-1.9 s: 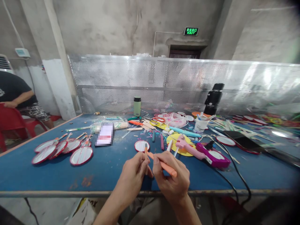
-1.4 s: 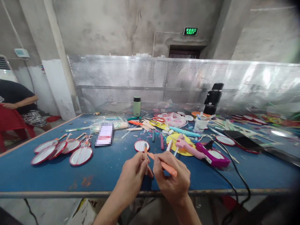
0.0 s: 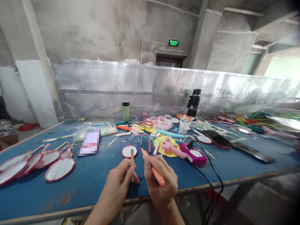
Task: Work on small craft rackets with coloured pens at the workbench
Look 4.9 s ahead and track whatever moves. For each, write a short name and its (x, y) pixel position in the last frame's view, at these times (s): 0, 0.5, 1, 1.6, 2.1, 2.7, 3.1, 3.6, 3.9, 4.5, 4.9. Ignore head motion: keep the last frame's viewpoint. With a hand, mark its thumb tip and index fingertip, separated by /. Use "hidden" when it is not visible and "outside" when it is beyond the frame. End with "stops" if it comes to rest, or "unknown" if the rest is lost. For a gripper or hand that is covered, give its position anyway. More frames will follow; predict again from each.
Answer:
orange marker pen: (153, 168) (153, 168) (149, 169) (146, 169) (148, 169) (145, 169) (144, 168) (144, 169) (144, 169) (144, 168) (146, 169)
right hand: (146, 163)/(142, 159) (147, 162)/(143, 160) (144, 164)/(140, 166) (141, 164)/(137, 167) (142, 164)/(138, 166) (139, 164)/(135, 166) (139, 162)/(134, 165) (138, 164)/(134, 165) (139, 164)/(135, 166) stops

